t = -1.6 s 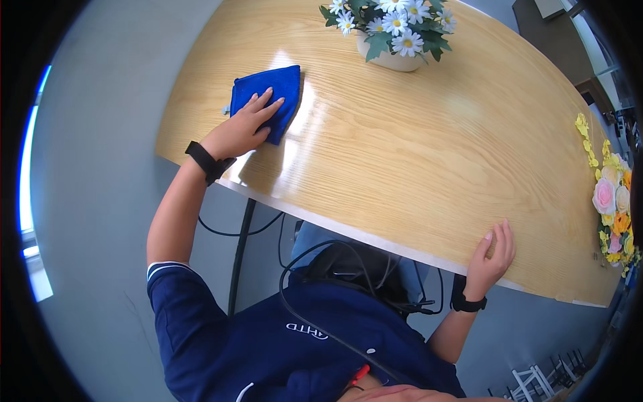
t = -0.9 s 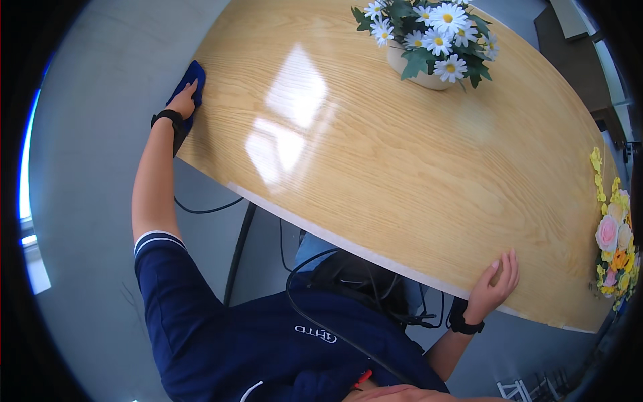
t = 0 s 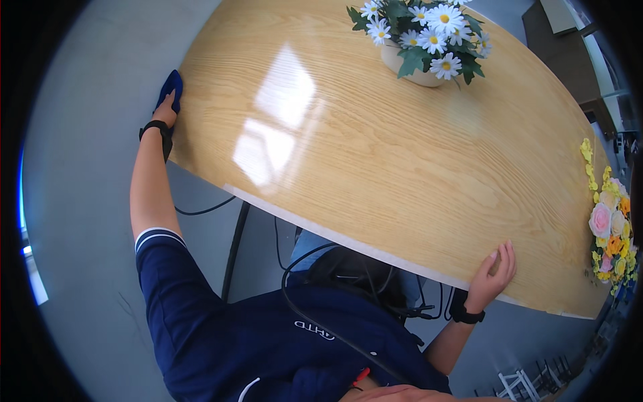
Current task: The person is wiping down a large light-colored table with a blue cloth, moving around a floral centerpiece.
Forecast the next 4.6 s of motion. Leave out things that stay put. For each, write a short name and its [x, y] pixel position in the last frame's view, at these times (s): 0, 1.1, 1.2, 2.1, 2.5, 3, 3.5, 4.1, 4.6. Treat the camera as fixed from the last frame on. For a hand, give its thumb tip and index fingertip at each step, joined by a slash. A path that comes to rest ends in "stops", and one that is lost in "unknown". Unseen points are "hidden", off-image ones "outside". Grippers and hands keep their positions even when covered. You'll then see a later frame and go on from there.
blue cloth: [171, 96] [186, 117] [203, 118] [339, 127] [291, 68] [226, 45] hidden hidden outside
left hand: [167, 111]/[175, 87] [183, 137]/[196, 112] [198, 140]/[212, 116] [355, 161]/[364, 128] [316, 82]/[309, 59] [250, 44]/[235, 38] unknown

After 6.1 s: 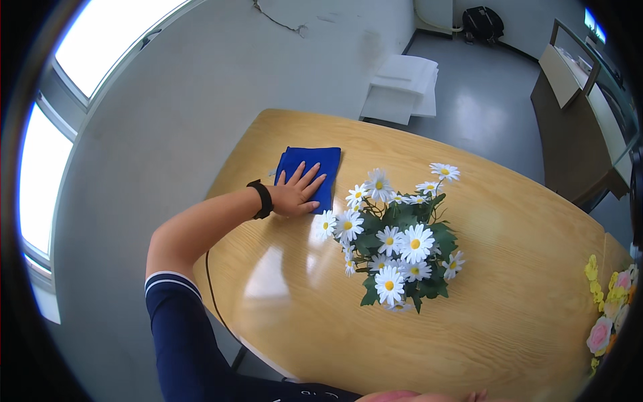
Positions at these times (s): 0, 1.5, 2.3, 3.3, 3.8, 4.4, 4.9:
blue cloth: [307, 179] [328, 228] hidden [390, 319] [435, 325] [457, 313] [464, 312]
left hand: [317, 206]/[322, 177] [332, 264]/[348, 238] unknown
right hand: [464, 395]/[479, 383] outside/[475, 391] [460, 399]/[474, 389] [457, 400]/[471, 390] stops

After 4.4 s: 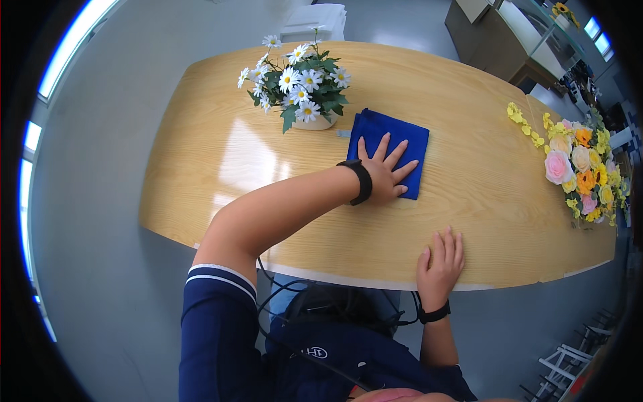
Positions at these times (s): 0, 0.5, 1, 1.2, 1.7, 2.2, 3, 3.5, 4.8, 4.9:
blue cloth: [388, 154] [393, 149] [392, 150] [392, 150] [392, 150] [392, 150] [426, 93] [323, 61] [508, 124] [503, 122]
left hand: [405, 189]/[414, 162] [406, 186]/[415, 158] [294, 231]/[306, 196] [250, 234]/[253, 201] [189, 215]/[175, 197] [186, 202]/[175, 187] [190, 209]/[181, 194] [191, 213]/[182, 195] [184, 206]/[178, 190] [184, 207]/[178, 191]
right hand: [431, 251]/[439, 236] [434, 249]/[442, 236] [431, 248]/[440, 235] [432, 248]/[441, 235] [437, 248]/[445, 231] [438, 205]/[438, 169] [404, 111]/[402, 87] [327, 88]/[315, 66] [492, 126]/[509, 122] [489, 124]/[506, 120]

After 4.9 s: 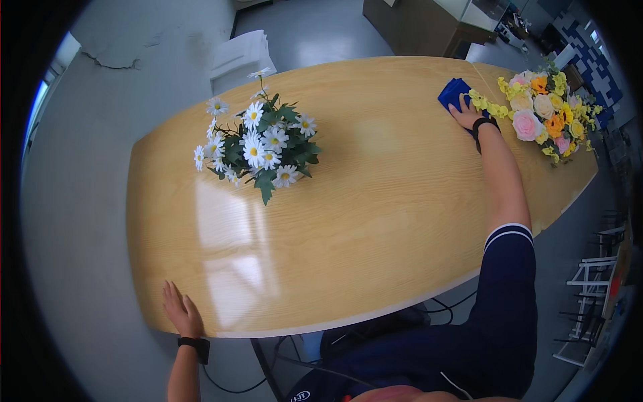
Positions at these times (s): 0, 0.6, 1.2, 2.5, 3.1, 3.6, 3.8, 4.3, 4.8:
blue cloth: [459, 99] [359, 126] [467, 140] [536, 185] [488, 151] [383, 116] [362, 105] [355, 77] [437, 69]
right hand: [447, 107]/[461, 96] [346, 152]/[344, 123] [455, 152]/[464, 134] [523, 187]/[532, 178] [476, 171]/[478, 148] [375, 144]/[369, 116] [352, 131]/[348, 103] [340, 96]/[344, 73] [422, 73]/[432, 60]

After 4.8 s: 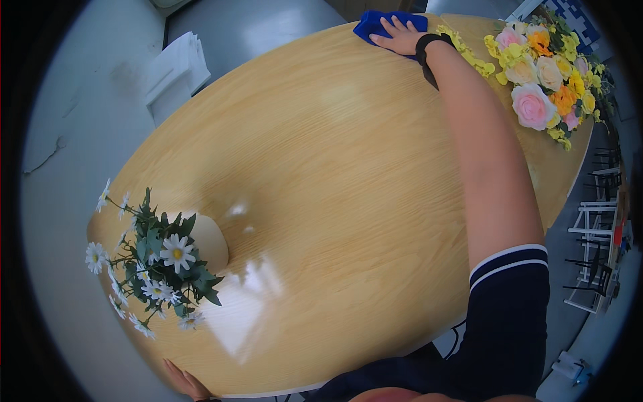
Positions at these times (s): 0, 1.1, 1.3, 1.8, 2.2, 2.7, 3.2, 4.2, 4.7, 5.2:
blue cloth: [391, 30] [446, 49] [462, 64] [480, 102] [515, 167] [519, 192] [520, 220] [419, 311] [431, 334] [419, 295]
left hand: [185, 372]/[168, 362] [177, 364]/[162, 353] [177, 362]/[161, 352] stops
right hand: [369, 41]/[382, 19] [436, 58]/[452, 46] [441, 73]/[453, 65] [463, 117]/[471, 100] [500, 181]/[512, 160] unknown

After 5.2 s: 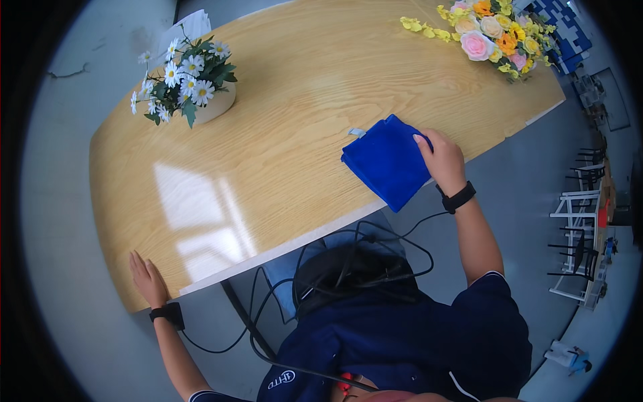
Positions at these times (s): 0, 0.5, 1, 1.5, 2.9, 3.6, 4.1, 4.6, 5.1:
blue cloth: [389, 161] [389, 160] [378, 170] [380, 172] [370, 165] stops
right hand: [417, 138]/[422, 135] [417, 136]/[423, 134] [395, 192]/[394, 180] [417, 172]/[416, 163] [372, 195]/[372, 159] [377, 188]/[372, 158] [375, 184]/[370, 154] unknown

